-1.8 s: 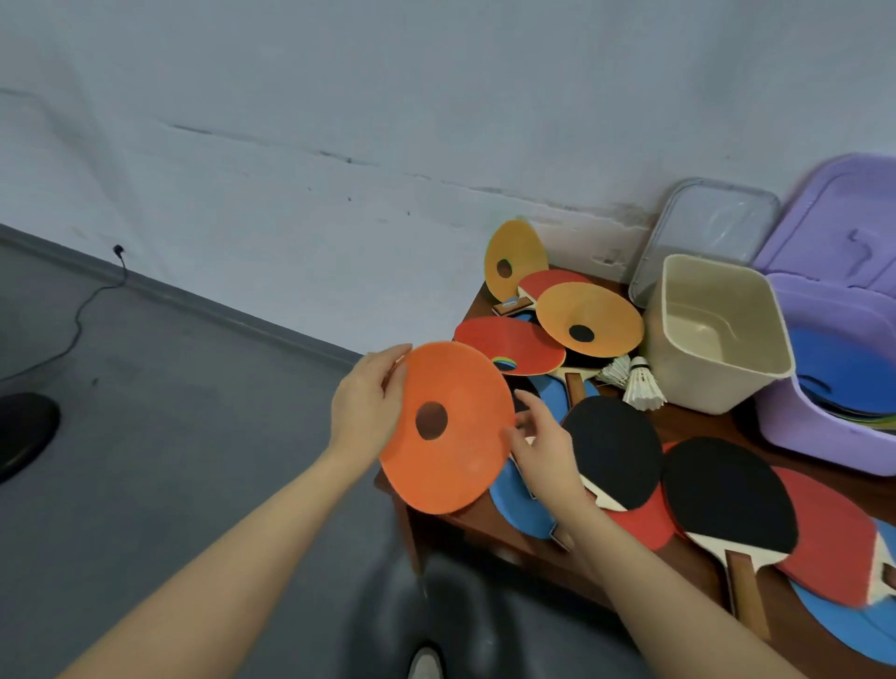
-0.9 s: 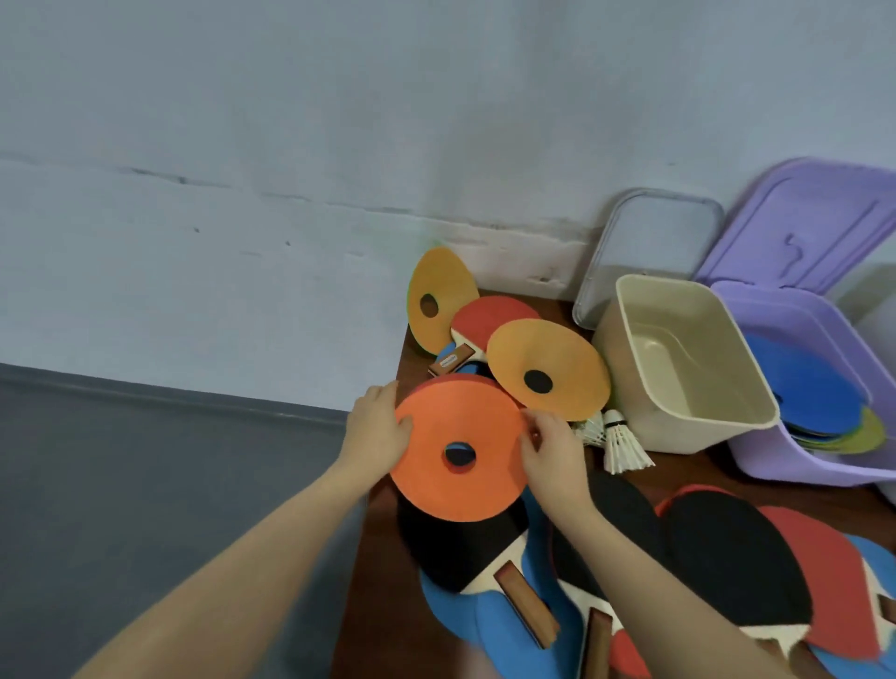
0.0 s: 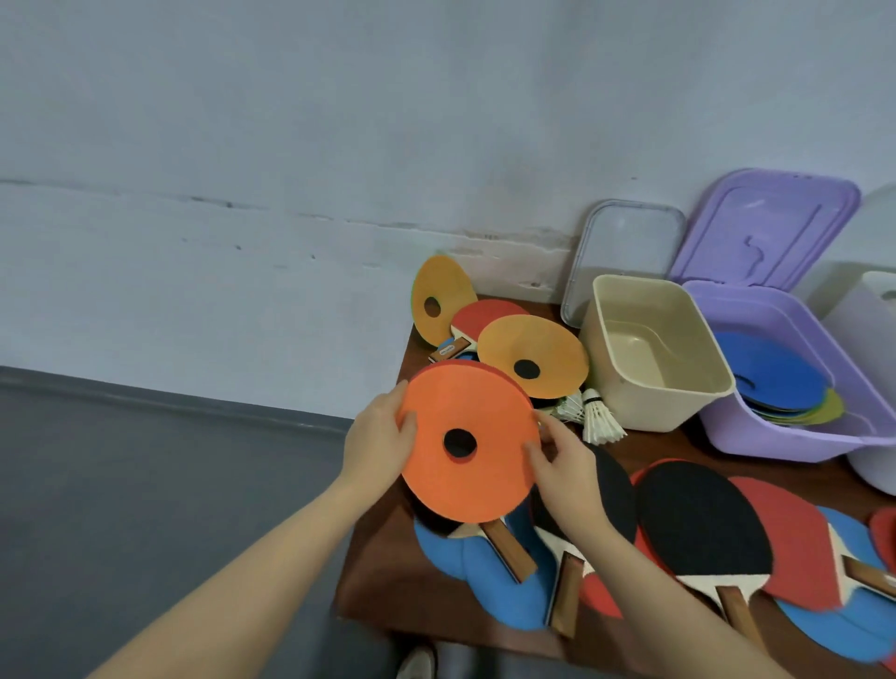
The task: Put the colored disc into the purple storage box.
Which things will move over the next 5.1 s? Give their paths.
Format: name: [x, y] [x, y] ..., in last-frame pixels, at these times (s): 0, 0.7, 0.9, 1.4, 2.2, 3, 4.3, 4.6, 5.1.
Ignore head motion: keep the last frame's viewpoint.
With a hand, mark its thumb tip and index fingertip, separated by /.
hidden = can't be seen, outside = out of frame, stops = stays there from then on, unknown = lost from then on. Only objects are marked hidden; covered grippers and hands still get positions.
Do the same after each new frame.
orange disc: [466, 442] [628, 354] [678, 337] [756, 354] [760, 370] stops
red disc stack: [466, 365] [646, 270] [698, 257] [781, 285] hidden hidden hidden hidden hidden
yellow disc: [532, 357] [532, 357] [532, 357] [532, 357] [532, 357] [531, 352] [478, 305] [474, 295] [494, 356]
yellow disc: [441, 298] [441, 298] [441, 298] [441, 298] [441, 298] [441, 298] [432, 281] [428, 253] [445, 387]
left hand: [413, 407]/[421, 388] [591, 315]/[591, 280] [645, 295]/[651, 261] [736, 313]/[736, 305] [648, 307]/[638, 285] [491, 358]/[480, 335] [412, 266]/[417, 262] [391, 236]/[399, 231] [444, 322]/[452, 322]
right hand: [528, 439]/[528, 405] [711, 350]/[711, 319] [766, 328]/[765, 305] [842, 337]/[837, 318] [718, 324]/[703, 321] [537, 365]/[546, 343] [531, 306]/[528, 287] [533, 294]/[527, 273] [550, 346]/[546, 330]

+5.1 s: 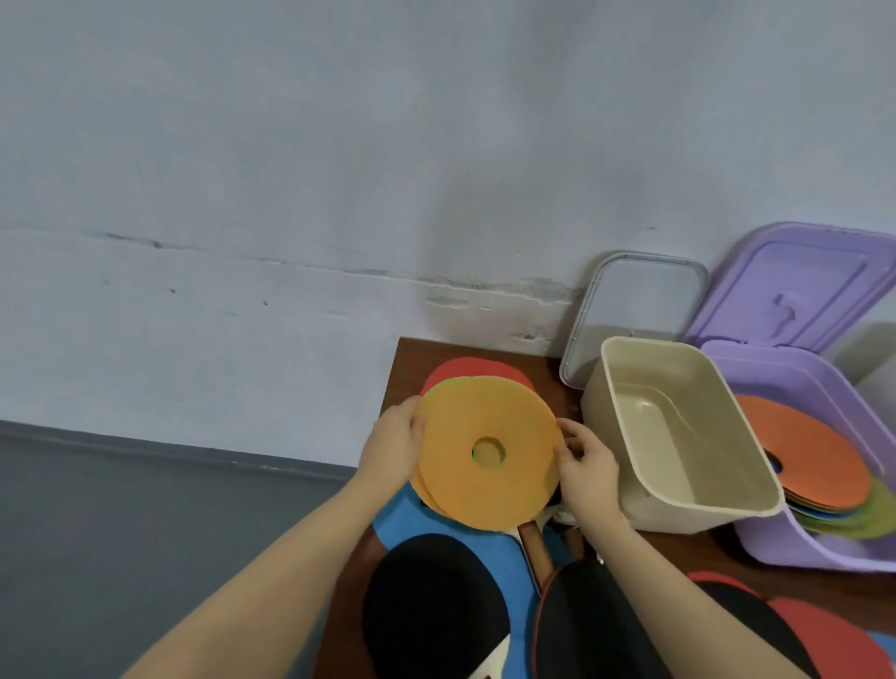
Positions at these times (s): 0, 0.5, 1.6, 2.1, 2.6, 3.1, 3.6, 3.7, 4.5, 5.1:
yellow disc: [489, 452] [469, 463] [634, 387] [831, 423] [804, 449] stops
yellow disc: [427, 483] [469, 387] [632, 294] [829, 342] hidden hidden hidden hidden hidden hidden
white shuttlecock: [612, 530] [612, 530] [612, 530] [612, 530] [612, 530] [612, 530] [608, 522] [608, 520] [682, 535] outside
white shuttlecock: [585, 507] [585, 507] [585, 507] [585, 507] [585, 507] [585, 507] [585, 506] [587, 505] [632, 496] outside
left hand: [425, 408]/[435, 404] [417, 451]/[403, 408] [584, 362]/[571, 310] [793, 397]/[794, 352] [769, 418]/[757, 383] [621, 467]/[610, 441] [580, 504]/[568, 485] [581, 500]/[575, 490] [611, 503]/[612, 497] outside
right hand: [558, 439]/[552, 416] [530, 461]/[529, 428] [712, 390]/[715, 353] outside [859, 448]/[843, 428] [749, 482]/[727, 466] [616, 551]/[624, 514] [612, 542]/[622, 509] [730, 583]/[711, 530] outside

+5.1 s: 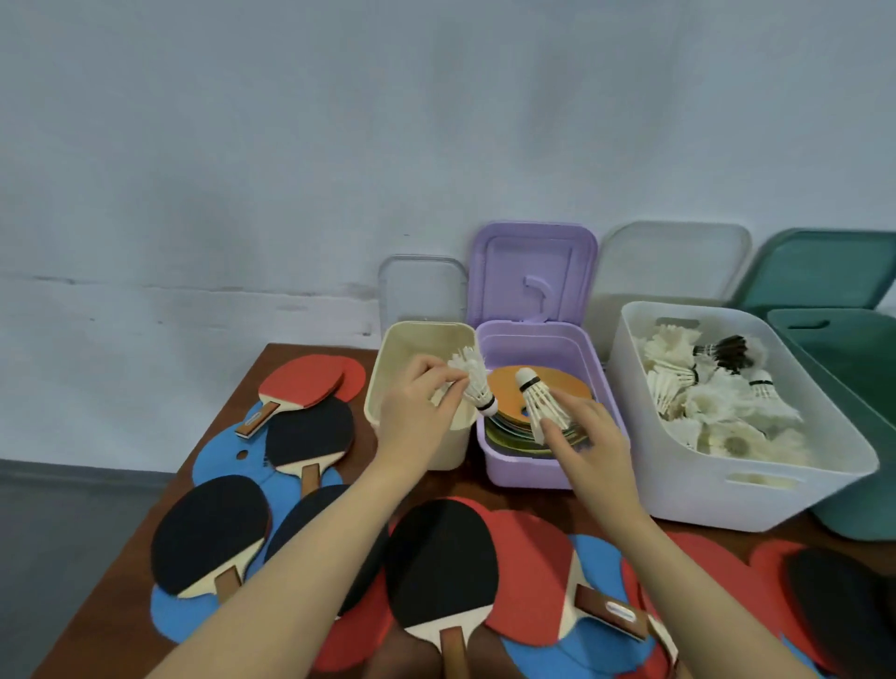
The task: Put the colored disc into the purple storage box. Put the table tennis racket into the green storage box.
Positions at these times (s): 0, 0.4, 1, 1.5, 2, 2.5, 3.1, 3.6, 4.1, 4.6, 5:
white shuttlecock: [540, 405] [633, 361] [757, 362] hidden hidden hidden hidden hidden hidden hidden hidden
white shuttlecock: [473, 381] [579, 334] [692, 381] hidden hidden hidden hidden hidden hidden hidden hidden
left hand: [457, 383]/[459, 381] [562, 329]/[566, 326] [703, 352]/[711, 355] [747, 413]/[755, 383] [731, 427]/[714, 398] [733, 430]/[717, 404] [749, 433]/[728, 406] [790, 476]/[763, 450] outside/[870, 549] outside/[846, 598] [895, 674]/[820, 583]
right hand: [544, 421]/[546, 389] [643, 358]/[640, 338] [782, 354]/[789, 338] [788, 423]/[785, 393] [823, 422]/[802, 396] [826, 431]/[782, 407] [819, 445]/[770, 413] [891, 493]/[851, 471] outside outside outside

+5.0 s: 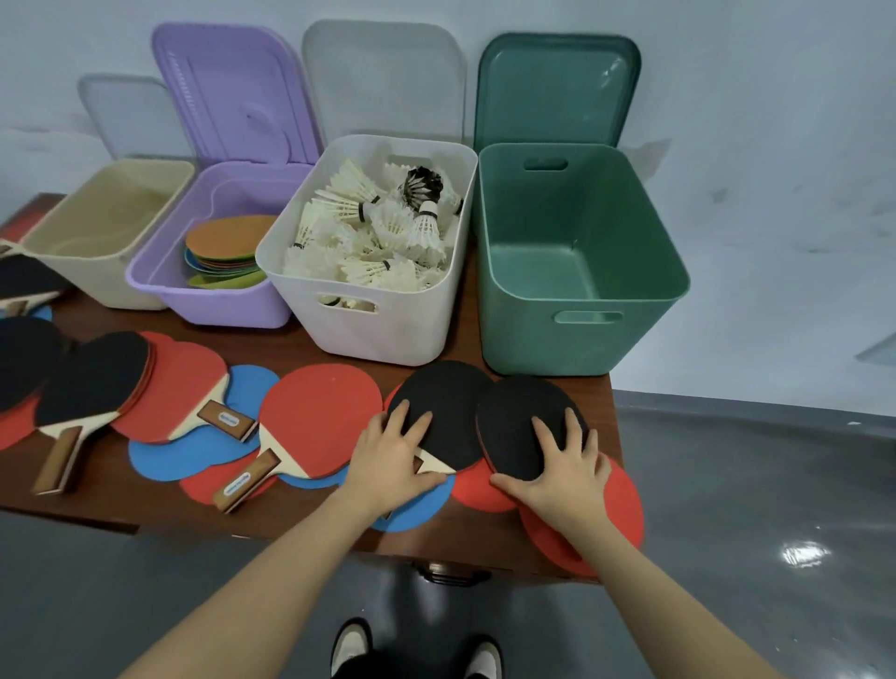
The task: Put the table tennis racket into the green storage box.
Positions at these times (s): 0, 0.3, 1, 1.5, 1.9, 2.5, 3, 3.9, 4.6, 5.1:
black table tennis racket: [529, 433] [530, 434] [510, 427] [458, 366] [548, 192] [552, 203] [546, 251] [546, 251] hidden hidden
black table tennis racket: [442, 417] [443, 415] [414, 408] [343, 336] [392, 196] [443, 132] [534, 142] [536, 269] [536, 269] hidden
left hand: [445, 472]/[428, 405] [469, 473]/[452, 396] [440, 474]/[420, 397] [365, 425]/[347, 337] [428, 260]/[397, 180] [487, 175]/[450, 115] [573, 184]/[541, 128] [531, 179]/[528, 145] [232, 279]/[254, 256] [224, 402]/[230, 371]
right hand: [493, 473]/[535, 415] [500, 480]/[544, 418] [481, 484]/[512, 423] [417, 437]/[468, 365] [512, 268]/[562, 201] [518, 241]/[556, 216] [615, 152]/[619, 133] [566, 202]/[566, 187] [302, 277]/[322, 267] [298, 411]/[352, 384]

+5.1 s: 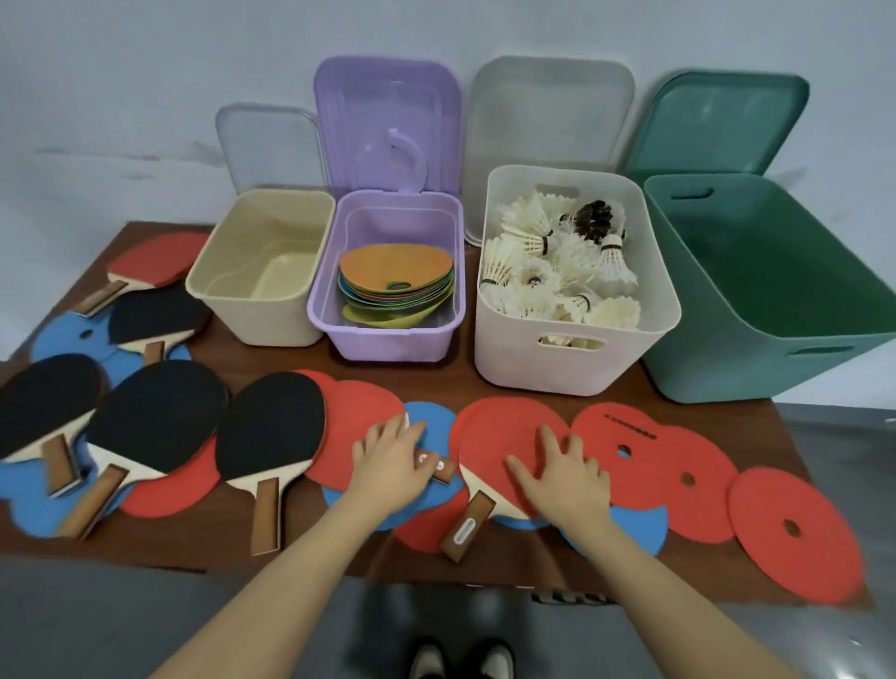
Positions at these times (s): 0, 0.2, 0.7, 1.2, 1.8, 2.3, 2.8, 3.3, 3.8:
red table tennis racket: [508, 454] [508, 454] [513, 445] [517, 442] [499, 437] [418, 418] [425, 421] [506, 408] [755, 292]
black table tennis racket: [270, 427] [270, 427] [270, 427] [270, 427] [270, 427] [276, 424] [295, 419] [335, 381] [539, 273]
left hand: [434, 447]/[423, 412] [448, 469]/[436, 438] [434, 487]/[436, 460] [433, 488]/[433, 467] [352, 454]/[327, 420] [320, 456]/[267, 414] [335, 454]/[292, 411] [398, 456]/[335, 385] [627, 362]/[557, 274]
right hand: [510, 452]/[545, 420] [497, 456]/[535, 425] [474, 470]/[526, 426] [474, 483]/[514, 424] [448, 473]/[498, 430] [374, 465]/[417, 411] [383, 478]/[428, 416] [471, 487]/[510, 392] [699, 369]/[748, 284]

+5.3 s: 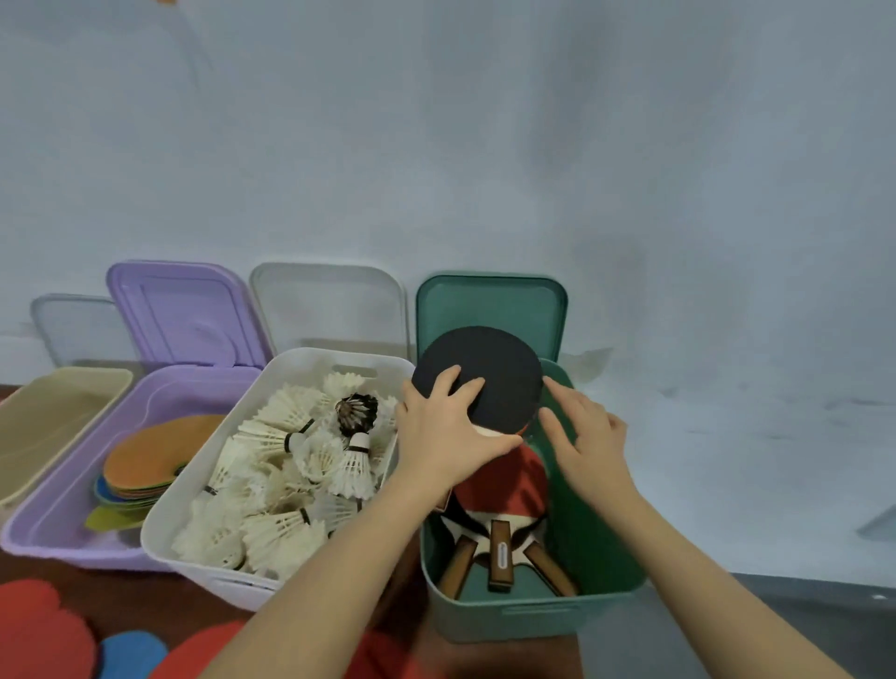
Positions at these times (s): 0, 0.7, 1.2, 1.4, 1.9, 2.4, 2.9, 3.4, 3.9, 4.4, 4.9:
black table tennis racket: [477, 381] [513, 483] [513, 483] [513, 483] [513, 483] hidden hidden hidden hidden hidden hidden
red table tennis racket: [49, 647] [49, 647] [49, 647] [49, 647] [49, 647] [49, 647] outside outside outside outside outside
left hand: [522, 436]/[482, 374] [497, 453]/[488, 417] [339, 459]/[346, 418] [215, 499]/[243, 466] outside/[22, 535] outside outside/[0, 663] outside outside outside outside
right hand: [542, 407]/[542, 377] [540, 452]/[532, 428] [395, 487]/[402, 472] [298, 508]/[313, 485] [62, 574]/[99, 540] outside/[19, 631] outside/[28, 675] outside outside outside outside

